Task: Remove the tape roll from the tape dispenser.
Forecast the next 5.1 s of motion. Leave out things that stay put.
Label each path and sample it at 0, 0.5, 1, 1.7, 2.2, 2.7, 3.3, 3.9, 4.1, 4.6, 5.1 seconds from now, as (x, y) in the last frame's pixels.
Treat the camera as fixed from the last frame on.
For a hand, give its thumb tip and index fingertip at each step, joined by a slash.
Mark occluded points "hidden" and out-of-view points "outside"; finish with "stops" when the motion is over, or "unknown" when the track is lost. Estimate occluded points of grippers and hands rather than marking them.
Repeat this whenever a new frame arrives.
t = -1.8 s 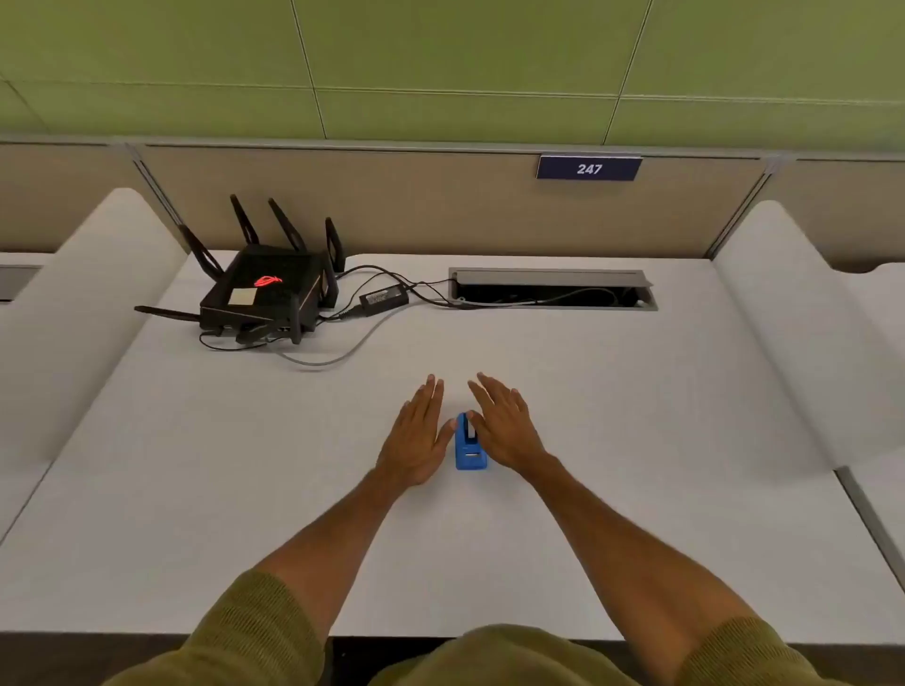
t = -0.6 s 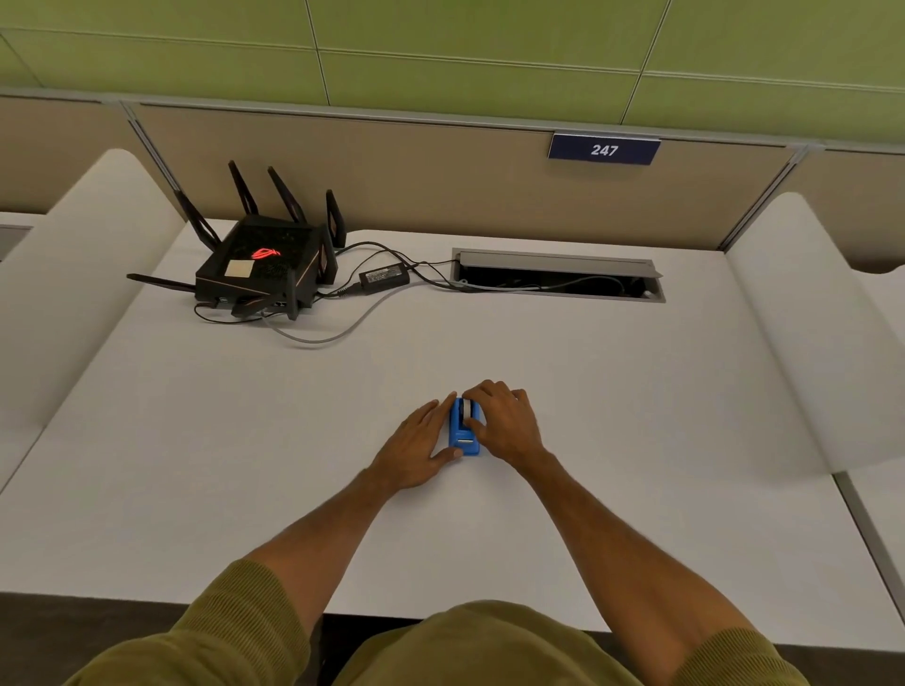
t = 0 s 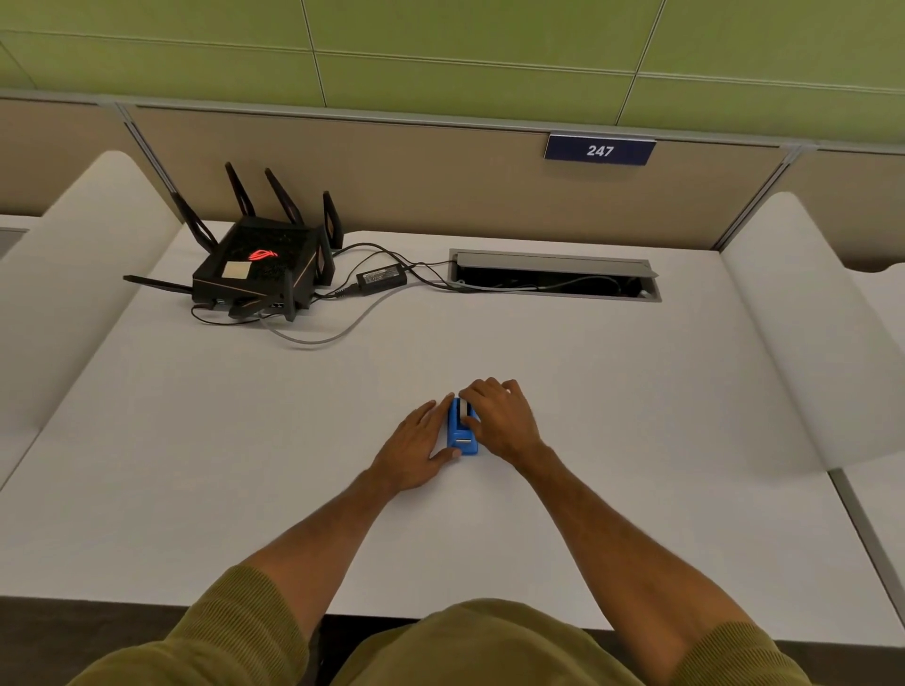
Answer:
small white tape roll: (464, 409) (470, 408) (468, 385) (468, 389) (472, 388) (468, 388) (461, 390) (450, 393) (450, 391) (420, 407) (404, 415)
black tape spindle: (461, 412) (466, 409) (466, 385) (466, 389) (470, 390) (466, 388) (462, 393) (460, 389) (464, 388) stops
left hand: (461, 445)/(447, 398) (461, 447)/(447, 397) (449, 378)/(454, 375) (464, 380)/(476, 388) (468, 381)/(474, 384) (464, 381)/(471, 388) (470, 387)/(455, 385) (449, 378)/(455, 389) (448, 378)/(452, 386) (428, 413)/(419, 389) (405, 424)/(406, 402)

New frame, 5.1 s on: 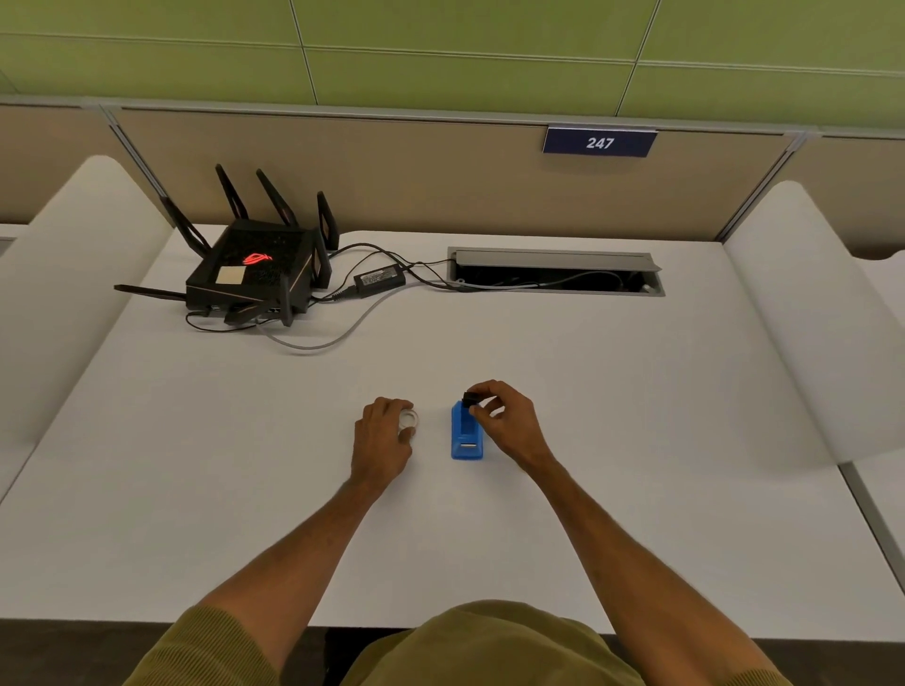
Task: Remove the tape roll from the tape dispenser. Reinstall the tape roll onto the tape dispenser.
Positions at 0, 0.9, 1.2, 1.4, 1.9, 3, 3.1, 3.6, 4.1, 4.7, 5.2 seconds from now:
black tape spindle: (471, 399) (474, 400) (482, 407) (483, 409) (484, 415) (474, 405) (477, 404) (484, 403) (494, 407) stops
beige tape roll: (529, 465) (529, 465) (529, 465) (529, 465) (540, 456) (497, 410) (496, 412) (498, 417) (502, 415) stops
left hand: (408, 430)/(409, 407) (470, 406)/(469, 393) (480, 413)/(476, 401) (480, 416)/(475, 404) (480, 424)/(477, 410) (474, 412)/(471, 399) (475, 411)/(472, 397) (482, 410)/(478, 390) (494, 410)/(488, 398) stops
right hand: (480, 408)/(475, 395) (484, 409)/(485, 395) (523, 429)/(519, 414) (525, 446)/(536, 432) (529, 463)/(538, 436) (496, 415)/(499, 390) (496, 419)/(500, 394) (496, 429)/(498, 402) (494, 434)/(500, 395) stops

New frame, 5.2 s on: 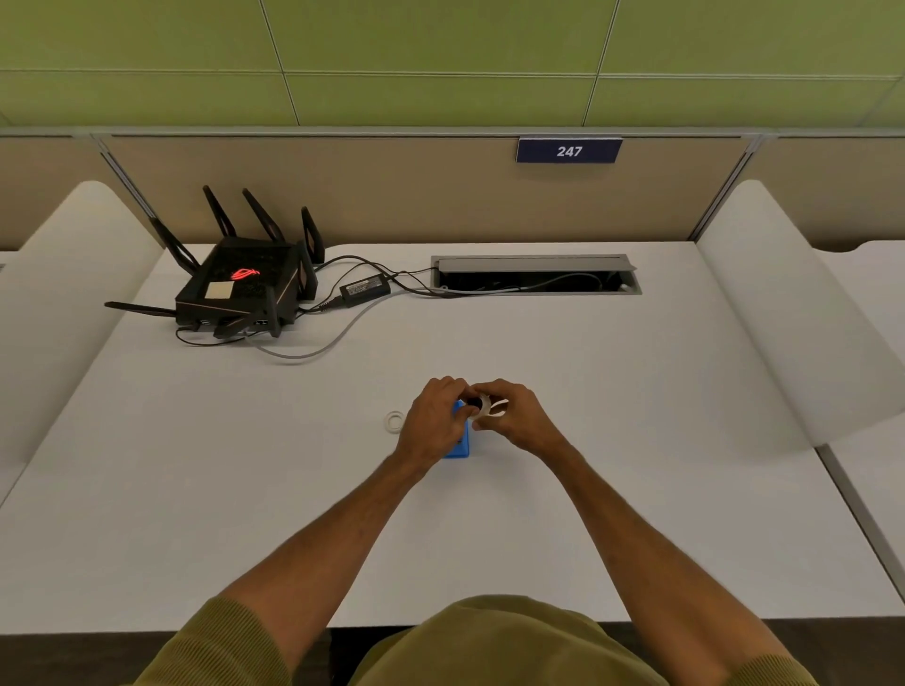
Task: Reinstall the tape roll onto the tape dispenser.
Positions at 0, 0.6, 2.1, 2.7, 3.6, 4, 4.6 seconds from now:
black tape spindle: (475, 403) (461, 401) (451, 413) stops
beige tape roll: (484, 405) (470, 403) (452, 411) stops
left hand: (474, 403)/(469, 396) (460, 406)/(456, 395) (450, 447)/(438, 399) (445, 417)/(440, 391) (453, 421)/(447, 397) (459, 419)/(449, 397) (461, 418)/(451, 399)
right hand: (477, 424)/(476, 392) (468, 417)/(469, 389) (454, 420)/(453, 394) (451, 424)/(454, 395) (451, 418)/(453, 397) (453, 409)/(453, 399) (456, 400)/(456, 400)

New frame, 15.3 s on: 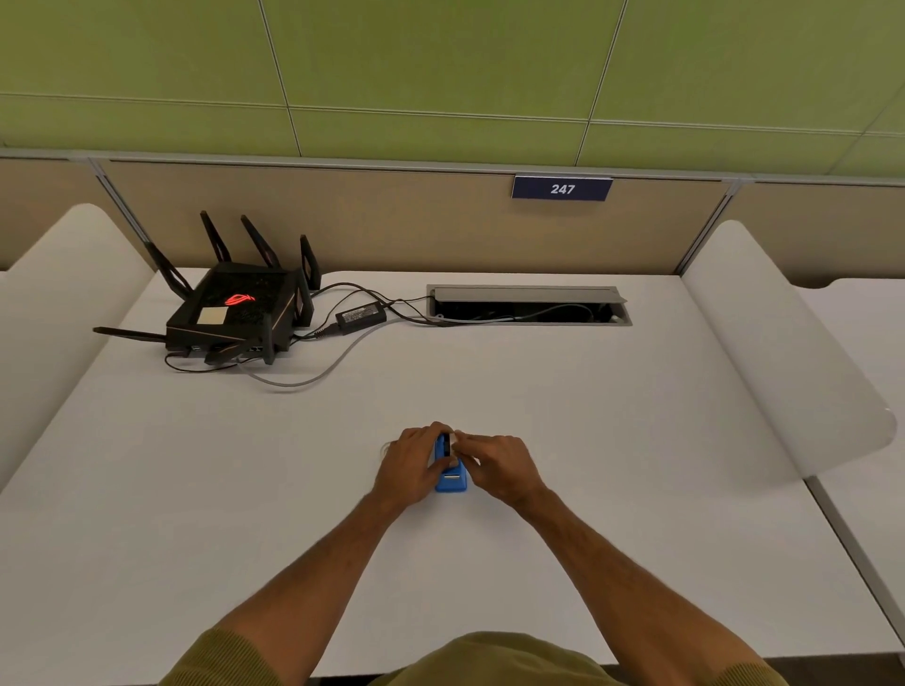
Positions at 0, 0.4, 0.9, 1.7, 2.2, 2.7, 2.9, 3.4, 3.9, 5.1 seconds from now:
left hand: (457, 454)/(446, 434) (443, 454)/(440, 422) (431, 449)/(434, 424) (437, 447)/(441, 425) (445, 443)/(449, 433) (434, 449)/(445, 432) (437, 448)/(446, 430) (442, 429)/(448, 409) (433, 434)/(438, 427) (458, 483)/(439, 420)
right hand: (459, 452)/(461, 449) (455, 461)/(453, 425) (449, 451)/(452, 423) (455, 449)/(457, 422) (453, 448)/(449, 422) (450, 446)/(445, 422) (451, 444)/(449, 423) (453, 437)/(458, 399) (457, 429)/(462, 425) (454, 450)/(456, 426)

